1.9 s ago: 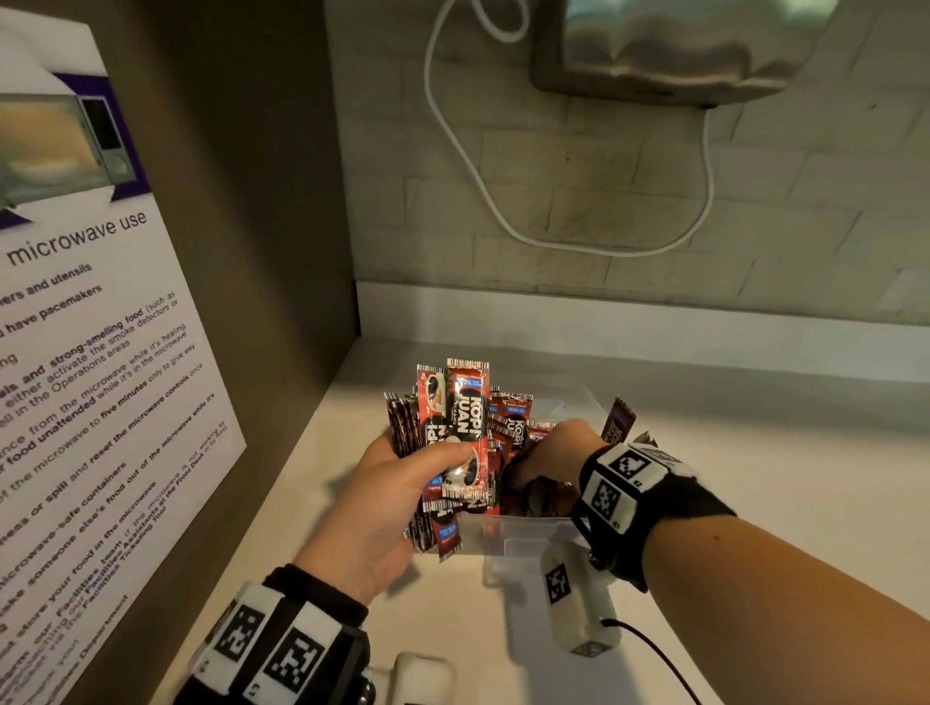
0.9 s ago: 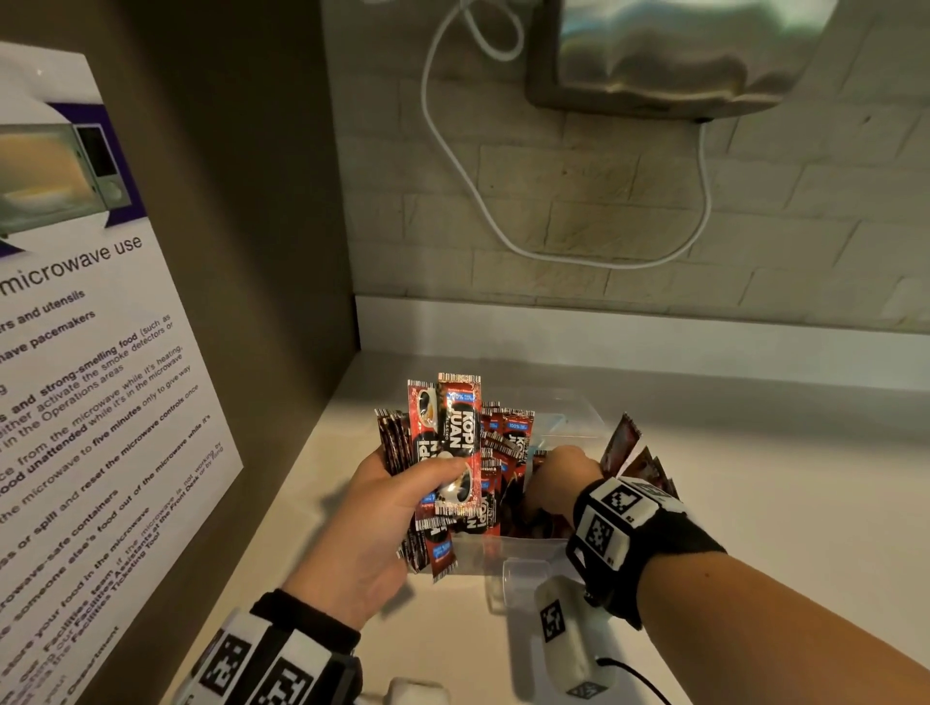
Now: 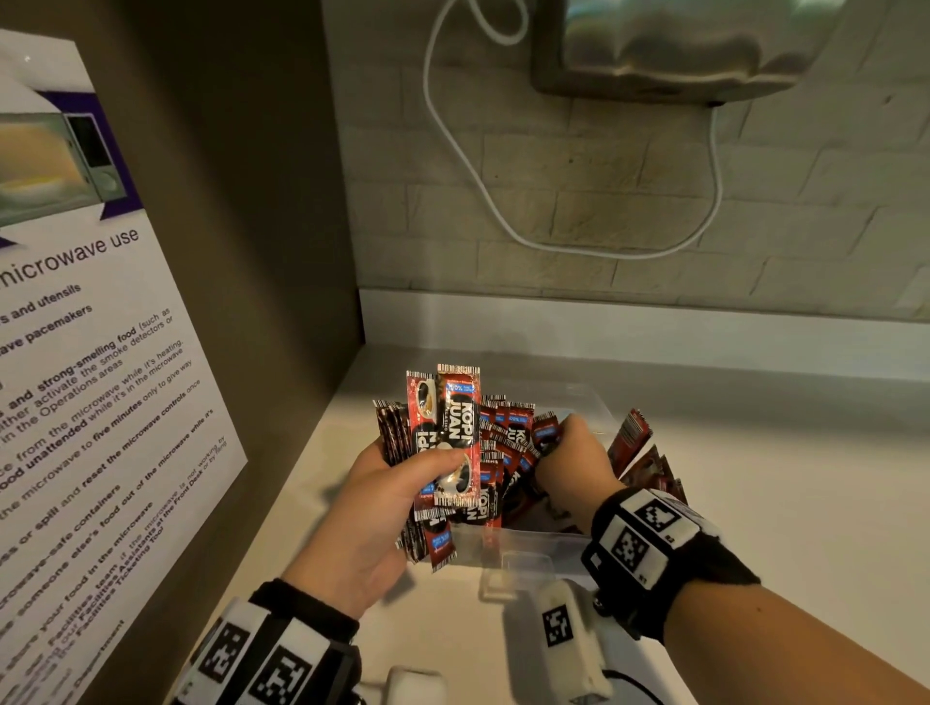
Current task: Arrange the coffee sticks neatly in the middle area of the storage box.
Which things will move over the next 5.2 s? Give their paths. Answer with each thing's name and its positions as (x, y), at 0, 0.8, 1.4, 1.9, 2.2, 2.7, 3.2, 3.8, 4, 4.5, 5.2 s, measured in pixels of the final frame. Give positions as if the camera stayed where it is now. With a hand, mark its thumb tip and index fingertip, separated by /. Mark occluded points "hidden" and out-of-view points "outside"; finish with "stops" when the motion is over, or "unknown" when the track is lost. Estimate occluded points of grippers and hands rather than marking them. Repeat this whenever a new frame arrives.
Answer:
bunch of red-black coffee sticks: (424, 465) (420, 463) (413, 463) (413, 462) (410, 460) (404, 458) (408, 455) (388, 447) (391, 447) (398, 454) (378, 434)
Kopi Juan coffee stick: (458, 436) (454, 434) (446, 432) (447, 431) (443, 430) (438, 426) (443, 424) (421, 415) (425, 415) (432, 422) (411, 401)
Kopi Juan coffee stick: (423, 435) (419, 434) (412, 434) (412, 433) (409, 432) (402, 429) (406, 426) (386, 420) (389, 420) (396, 426) (376, 408)
packed row of coffee sticks: (509, 454) (501, 451) (488, 449) (488, 454) (488, 451) (481, 453) (483, 455) (476, 454) (481, 456) (475, 457) (486, 463)
left hand: (466, 460)/(469, 431) (466, 459)/(468, 429) (457, 457)/(460, 428) (456, 454)/(460, 428) (455, 453)/(457, 424) (448, 451)/(451, 419) (452, 452)/(455, 421) (432, 440)/(434, 408) (433, 439)/(438, 410) (438, 446)/(444, 418) (421, 423)/(423, 391)
right hand: (547, 460)/(551, 440) (541, 438)/(534, 418) (517, 422)/(530, 433) (513, 456)/(506, 467) (506, 444)/(498, 433) (515, 445)/(507, 455) (523, 451)/(518, 450) (522, 456)/(520, 455) (537, 445)/(532, 455) (515, 451)/(504, 458) (555, 436)/(550, 450)

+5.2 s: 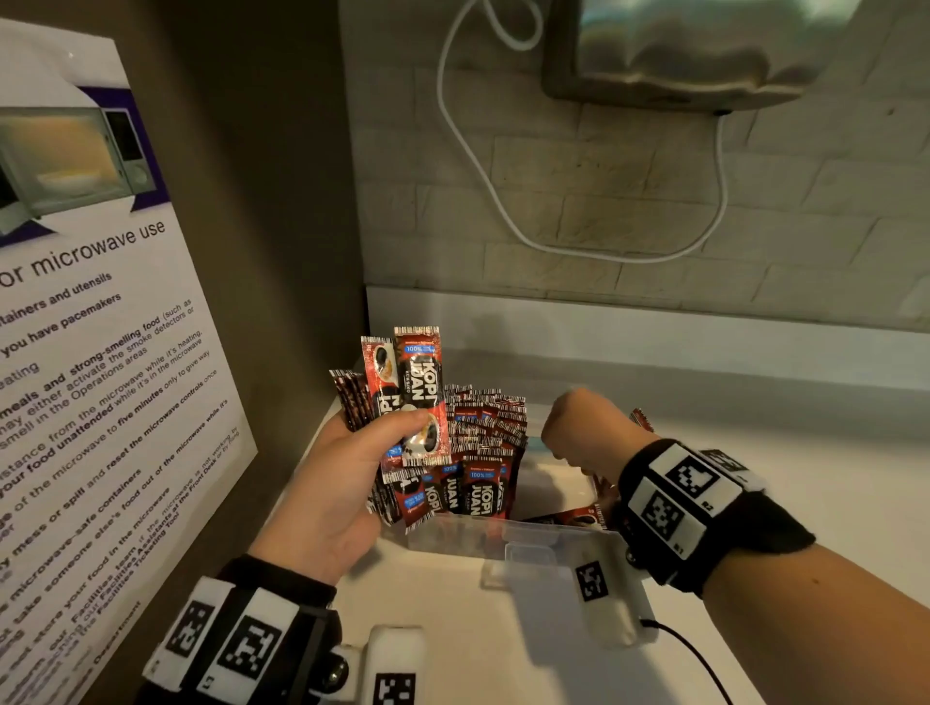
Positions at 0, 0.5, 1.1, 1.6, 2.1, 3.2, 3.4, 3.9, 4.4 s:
bunch of red-black coffee sticks: (388, 427) (435, 443) (467, 461) (480, 459) (485, 449) (419, 414) (402, 422) (415, 432) (465, 452)
Kopi Juan coffee stick: (421, 395) (468, 414) (500, 431) (517, 429) (523, 422) (564, 423) (556, 440) (545, 434) (555, 444)
Kopi Juan coffee stick: (387, 401) (433, 415) (465, 430) (482, 428) (491, 421) (426, 379) (409, 385) (422, 395) (496, 408)
loose bundle of red coffee sticks: (639, 423) (640, 430) hidden hidden (642, 460) (651, 434) stops
left hand: (432, 417)/(432, 386) (476, 439)/(479, 410) (505, 459)/(505, 430) (526, 454)/(514, 425) (532, 447)/(527, 420) (463, 376)/(458, 362) (449, 386)/(441, 365) (461, 399)/(460, 389) (513, 425)/(513, 406)
right hand: (558, 434)/(553, 448) (567, 482)/(558, 483) (607, 510)/(608, 497) (608, 505)/(596, 499) (609, 493)/(605, 485) (568, 410)/(557, 405) (555, 429)/(544, 422) (552, 418)/(561, 414) (515, 364)/(516, 381)

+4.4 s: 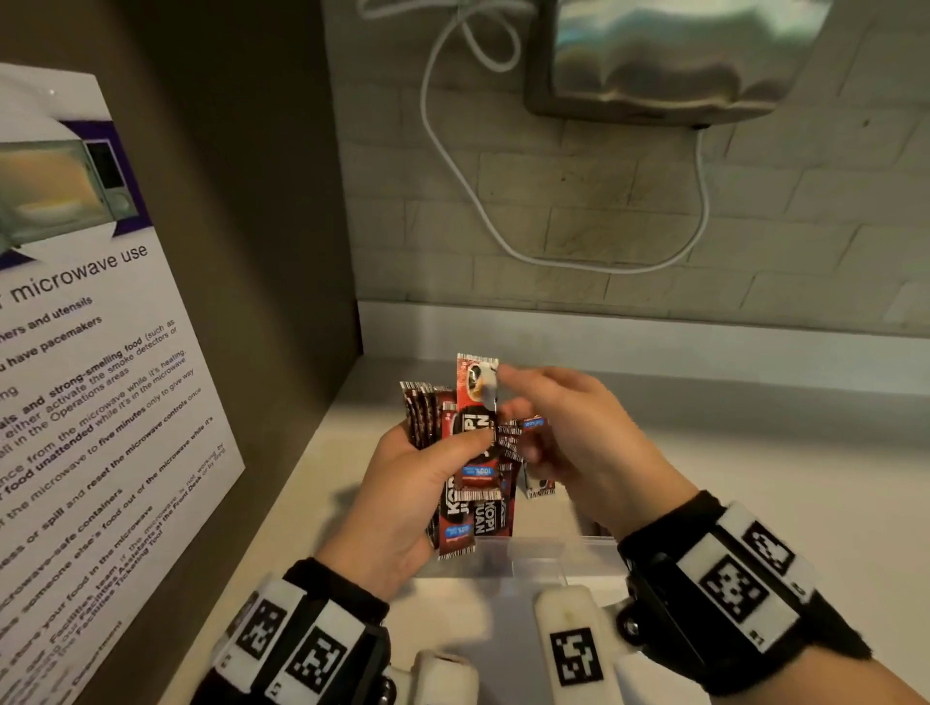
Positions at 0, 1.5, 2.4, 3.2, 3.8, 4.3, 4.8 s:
bunch of red-black coffee sticks: (448, 465) (429, 462) (439, 440) (435, 441) (438, 441) (442, 446) (445, 447)
Kopi Juan coffee stick: (477, 422) (540, 450) hidden (535, 439) (535, 439) hidden hidden
Kopi Juan coffee stick: (456, 496) (444, 476) (472, 454) (524, 374) (558, 447) (538, 443) (536, 444)
left hand: (494, 437)/(495, 419) (471, 418)/(466, 406) (471, 393)/(481, 389) (487, 416)/(478, 387) (480, 400)/(472, 387) (484, 407)/(477, 393) (473, 402)/(485, 398)
right hand: (495, 377)/(498, 394) (546, 456)/(548, 436) (493, 409)/(514, 389) (556, 359)/(555, 356) (557, 435)/(558, 429) (539, 447)/(551, 435) (534, 429)/(557, 417)

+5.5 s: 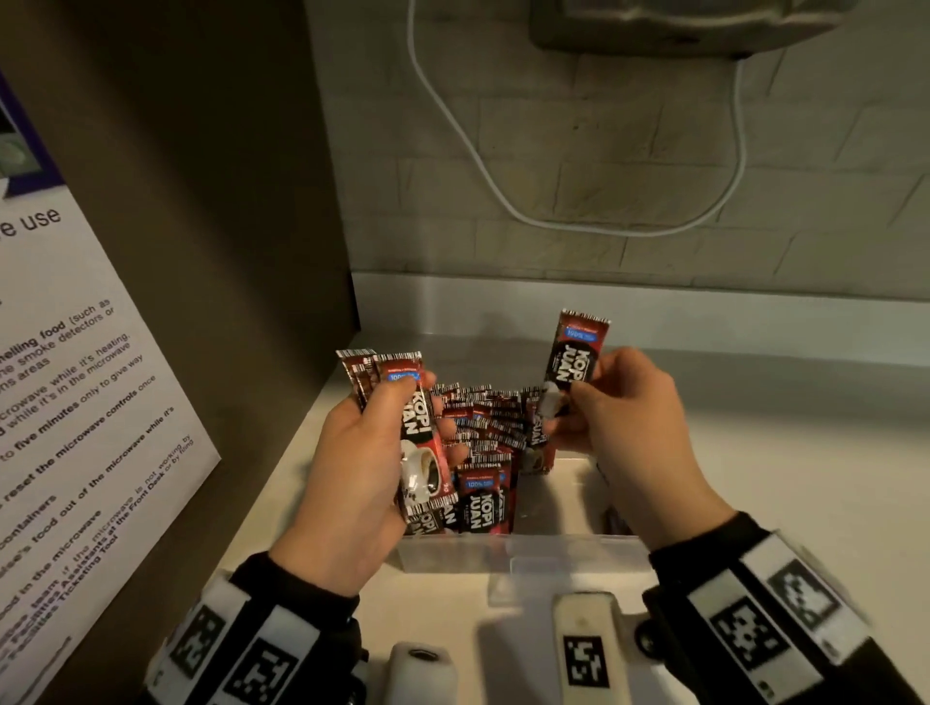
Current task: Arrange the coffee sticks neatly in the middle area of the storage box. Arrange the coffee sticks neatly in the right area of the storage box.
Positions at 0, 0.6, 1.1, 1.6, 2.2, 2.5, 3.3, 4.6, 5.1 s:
bunch of red-black coffee sticks: (408, 439) (402, 403) (403, 404) (411, 404) (414, 408) (415, 410) (436, 408) hidden (548, 437)
Kopi Juan coffee stick: (568, 375) (542, 432) (541, 430) (543, 430) (544, 444) (548, 441) (544, 447) hidden hidden
left hand: (424, 371)/(447, 373) (415, 360)/(428, 359) (426, 388)/(431, 372) (441, 390)/(442, 374) (454, 411)/(437, 377) (454, 414)/(442, 378) (460, 397)/(461, 379) unknown
right hand: (578, 391)/(581, 384) (547, 448)/(547, 439) (540, 444)/(535, 432) (547, 432)/(535, 419) (560, 448)/(544, 429) (550, 448)/(547, 427) (532, 380)/(522, 359) unknown

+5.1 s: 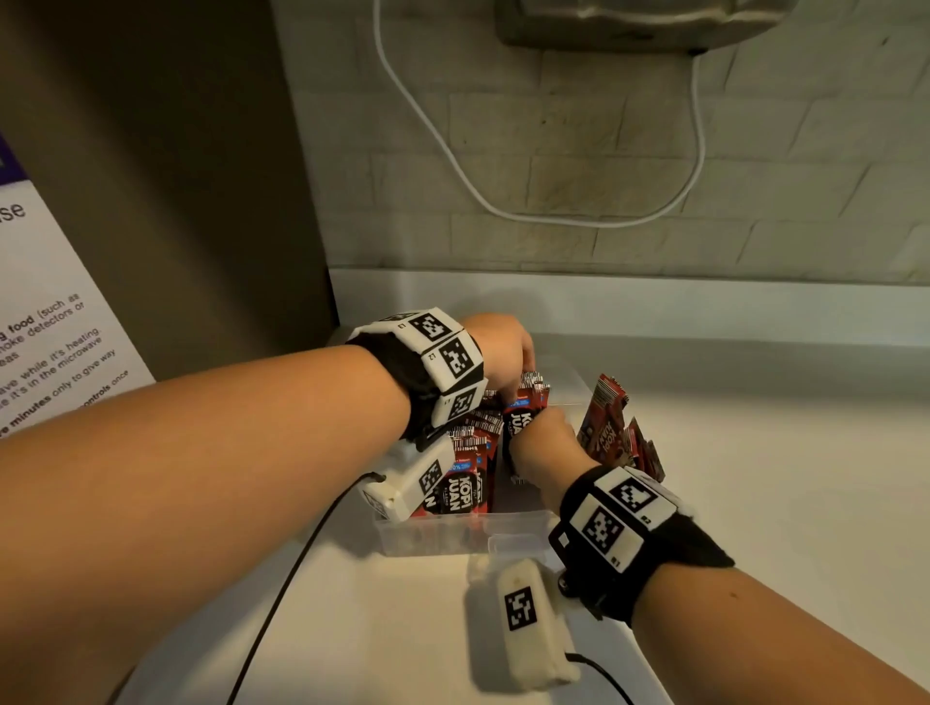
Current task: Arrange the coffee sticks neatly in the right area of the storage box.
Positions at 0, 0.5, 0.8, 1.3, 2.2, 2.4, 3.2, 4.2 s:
loose bundle of red coffee sticks: (610, 426) (610, 426) (610, 426) (610, 426) (613, 448) (615, 451) (625, 456) (660, 346)
left hand: (519, 395)/(532, 366) (523, 399)/(527, 366) (521, 401)/(526, 371) (513, 397)/(523, 355) (637, 495)/(606, 469) (641, 493)/(595, 453) (648, 502)/(581, 436) (621, 470)/(604, 436)
right hand: (522, 429)/(532, 424) (505, 428)/(516, 423) (505, 430)/(516, 427) (507, 425)/(517, 411) (589, 443)/(586, 416) (592, 447)/(584, 420) (615, 434)/(598, 432) (651, 334)/(655, 300)

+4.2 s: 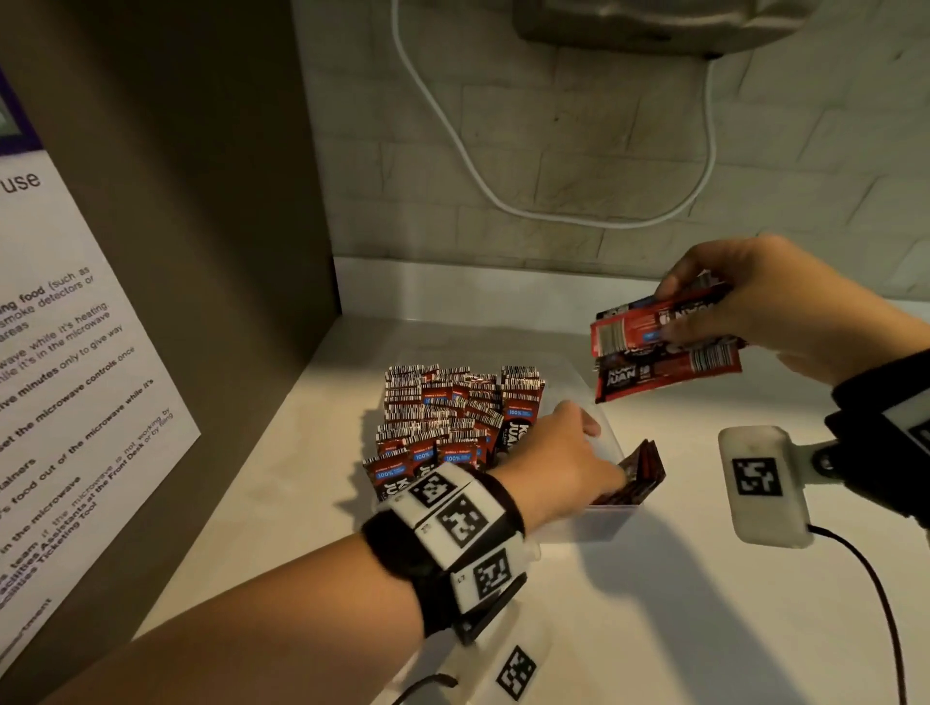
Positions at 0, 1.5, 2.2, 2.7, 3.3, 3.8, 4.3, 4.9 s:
loose bundle of red coffee sticks: (666, 346) (430, 357) (371, 321) (344, 323) (336, 326) (385, 352) (407, 375) (437, 377)
Kopi Juan coffee stick: hidden (532, 336) (503, 341) (581, 334) (520, 448) (515, 448) (517, 448) (518, 466)
Kopi Juan coffee stick: hidden (444, 358) (393, 320) (364, 323) (355, 326) (406, 350) (434, 370) (484, 393)
left hand: (618, 469)/(603, 434) (474, 344)/(488, 338) (453, 321)/(422, 295) (410, 308)/(384, 296) (397, 313)/(377, 295) (427, 344)/(432, 338) (448, 366)/(449, 354) (497, 403)/(481, 362)
right hand: (655, 335)/(660, 302) (537, 334)/(568, 312) (513, 377)/(509, 361) (578, 337)/(568, 325) (544, 439)/(537, 423) (548, 421)/(542, 406) (550, 415)/(546, 396) (494, 326)/(504, 334)

